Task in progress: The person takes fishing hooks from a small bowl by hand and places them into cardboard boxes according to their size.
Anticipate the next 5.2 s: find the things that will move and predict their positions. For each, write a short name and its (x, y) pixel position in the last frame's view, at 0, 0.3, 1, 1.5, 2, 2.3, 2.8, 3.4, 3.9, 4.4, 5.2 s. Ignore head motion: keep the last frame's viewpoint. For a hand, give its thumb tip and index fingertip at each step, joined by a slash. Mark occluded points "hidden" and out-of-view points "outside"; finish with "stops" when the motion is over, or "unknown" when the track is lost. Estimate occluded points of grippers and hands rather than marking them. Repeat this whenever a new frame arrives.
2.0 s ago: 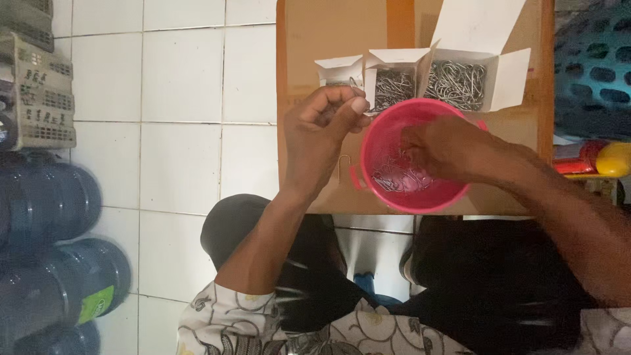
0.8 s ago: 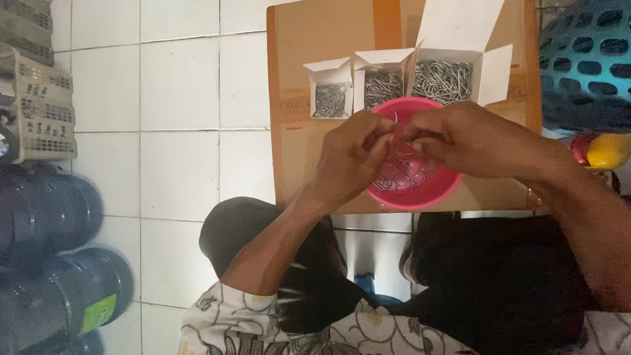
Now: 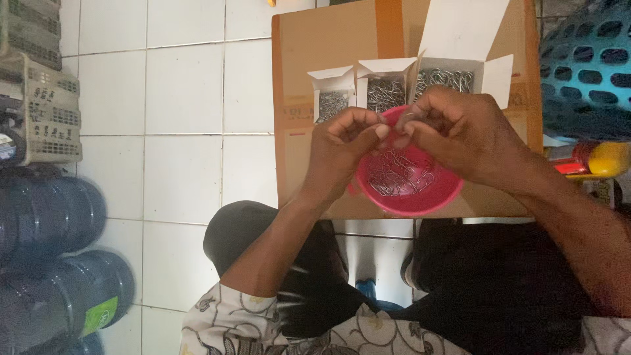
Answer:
silver fishing hook: (383, 120) (388, 120) (376, 117) (328, 90) (324, 88) (340, 89) (349, 88) (388, 124) (393, 127) (383, 119) (387, 118)
silver fishing hook: (405, 118) (395, 123) (383, 125) hidden hidden hidden hidden hidden hidden hidden hidden
silver fishing hook: hidden hidden hidden hidden hidden hidden hidden (399, 137) (395, 137) (395, 129) (392, 123)
left hand: (385, 129)/(383, 129) (388, 132)/(387, 128) (371, 124)/(375, 127) (329, 99)/(329, 110) (323, 100)/(327, 97) (336, 94)/(338, 93) (347, 102)/(349, 99) (386, 133)/(386, 137) (388, 139)/(385, 144) (380, 122)/(377, 128) (387, 131)/(386, 125)
right hand: (410, 127)/(408, 128) (400, 133)/(392, 128) (391, 132)/(383, 129) (402, 134)/(396, 130) (402, 150)/(397, 144) (395, 168)/(378, 156) (400, 154)/(401, 156) (408, 136)/(408, 147) (400, 140)/(421, 152) (400, 138)/(394, 149) (400, 136)/(407, 142)

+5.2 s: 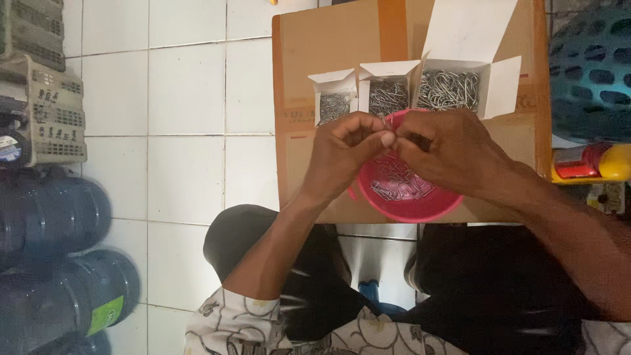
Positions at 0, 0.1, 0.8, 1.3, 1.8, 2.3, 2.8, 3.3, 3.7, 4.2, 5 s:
silver fishing hook: (388, 123) (388, 123) (379, 121) (322, 93) (323, 88) (321, 84) (342, 95) (381, 130) (401, 137) (393, 133) (384, 117)
silver fishing hook: hidden hidden hidden hidden hidden hidden (399, 157) (411, 150) (415, 151) (416, 145) (393, 129)
left hand: (389, 137)/(388, 131) (390, 135)/(389, 131) (379, 131)/(380, 128) (321, 106)/(326, 110) (321, 100)/(325, 102) (322, 97)/(325, 99) (343, 106)/(345, 110) (384, 139)/(382, 145) (402, 149)/(397, 151) (391, 140)/(383, 152) (383, 125)/(385, 121)
right hand: (402, 142)/(410, 148) (403, 141)/(405, 150) (394, 143)/(402, 145) (403, 136)/(415, 134) (394, 173)/(394, 169) (400, 182)/(392, 181) (410, 155)/(403, 156) (421, 150)/(430, 162) (424, 152)/(428, 167) (437, 148)/(432, 163) (409, 128)/(416, 136)

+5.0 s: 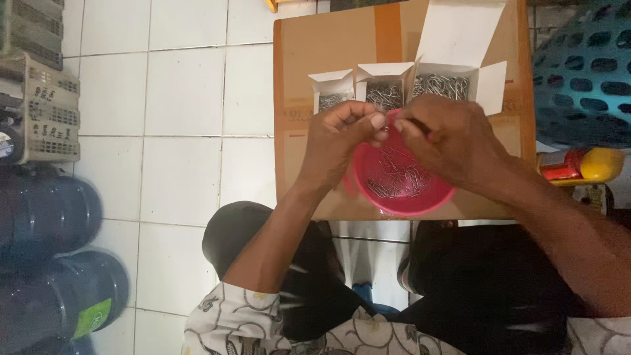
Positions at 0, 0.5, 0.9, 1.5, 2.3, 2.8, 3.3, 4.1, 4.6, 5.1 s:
silver fishing hook: (382, 112) (376, 111) (322, 94) (327, 92) (336, 88) (373, 115) (392, 133) (385, 129) (386, 126) (329, 94)
silver fishing hook: hidden hidden hidden hidden hidden (399, 150) (396, 140) (389, 132) (390, 128) hidden
left hand: (380, 119)/(382, 117) (374, 116)/(375, 113) (318, 106)/(321, 107) (323, 100)/(326, 104) (336, 99)/(339, 100) (374, 122)/(372, 128) (391, 144)/(390, 146) (383, 138)/(384, 140) (382, 135)/(383, 137) (325, 105)/(329, 105)
right hand: (405, 123)/(411, 131) (393, 124)/(401, 135) (396, 120)/(405, 115) (392, 159)/(391, 160) (408, 159)/(409, 162) (412, 141)/(417, 158) (409, 139)/(407, 146) (392, 138)/(385, 143) (397, 141)/(395, 150) (397, 134)/(393, 142)

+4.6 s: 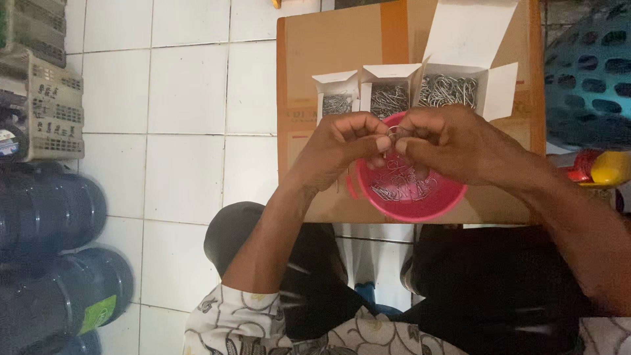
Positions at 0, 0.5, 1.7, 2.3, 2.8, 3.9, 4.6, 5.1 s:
silver fishing hook: (390, 132) (333, 97) (336, 89) (345, 89) (381, 122) (384, 133) (380, 132) (375, 126)
left hand: (387, 141)/(387, 143) (328, 108)/(332, 108) (333, 99)/(337, 99) (341, 99)/(344, 98) (382, 130)/(378, 133) (382, 142)/(378, 144) (374, 143)/(370, 147) (374, 136)/(371, 139)
right hand: (402, 146)/(399, 156) (402, 139)/(398, 147) (403, 165)/(391, 156) (413, 173)/(417, 175) (400, 147)/(405, 155) (417, 151)/(410, 158) (401, 150)/(395, 153) (402, 145)/(387, 140)

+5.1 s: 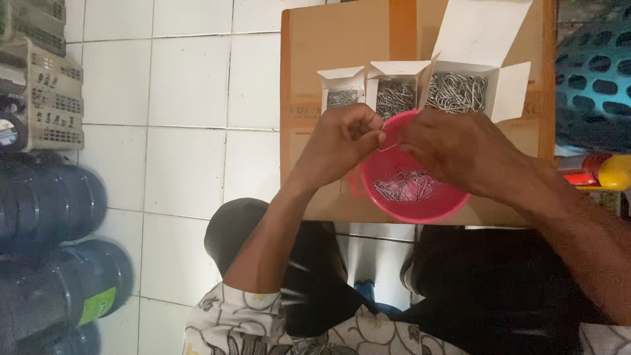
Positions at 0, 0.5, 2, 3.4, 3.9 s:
silver fishing hook: (383, 125) (387, 113) (339, 90) (348, 86) (352, 89)
silver fishing hook: (388, 147) (392, 129) hidden hidden hidden
left hand: (381, 135)/(378, 138) (387, 122)/(386, 124) (327, 107)/(332, 107) (342, 103)/(345, 101) (345, 100)/(348, 99)
right hand: (410, 145)/(394, 140) (408, 128)/(409, 130) (412, 131)/(412, 126) (402, 176)/(390, 166) (399, 179)/(392, 171)

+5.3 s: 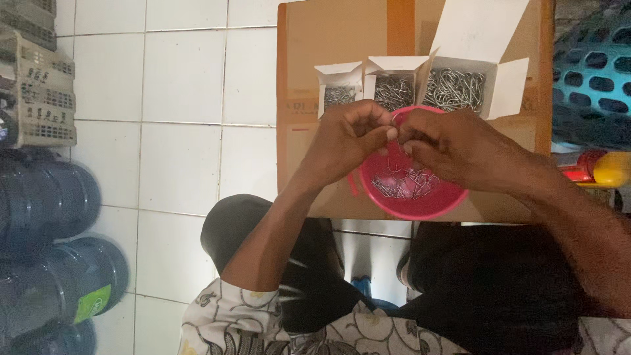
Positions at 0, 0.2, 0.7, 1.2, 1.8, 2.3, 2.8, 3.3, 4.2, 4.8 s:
silver fishing hook: (393, 122) (395, 120) (384, 108) (379, 102) (381, 105) (376, 103) (368, 103) (350, 93) (348, 87) (327, 86)
silver fishing hook: (400, 146) (400, 146) (395, 134) (392, 131) (391, 130) (389, 128) (372, 125) (355, 107) (355, 106) (371, 89)
left hand: (395, 132)/(389, 133) (395, 132)/(391, 133) (388, 117)/(381, 121) (383, 114)/(381, 109) (382, 113)/(375, 120) (379, 112)/(374, 116) (370, 113)/(370, 113) (351, 105)/(348, 108) (351, 99)/(351, 102) (325, 90)/(326, 97)
right hand: (412, 147)/(411, 153) (411, 148)/(413, 151) (416, 144)/(392, 133) (395, 145)/(385, 147) (405, 144)/(414, 146) (405, 120)/(392, 118) (392, 116)/(384, 126) (358, 102)/(364, 114) (370, 110)/(372, 121) (377, 93)/(371, 80)

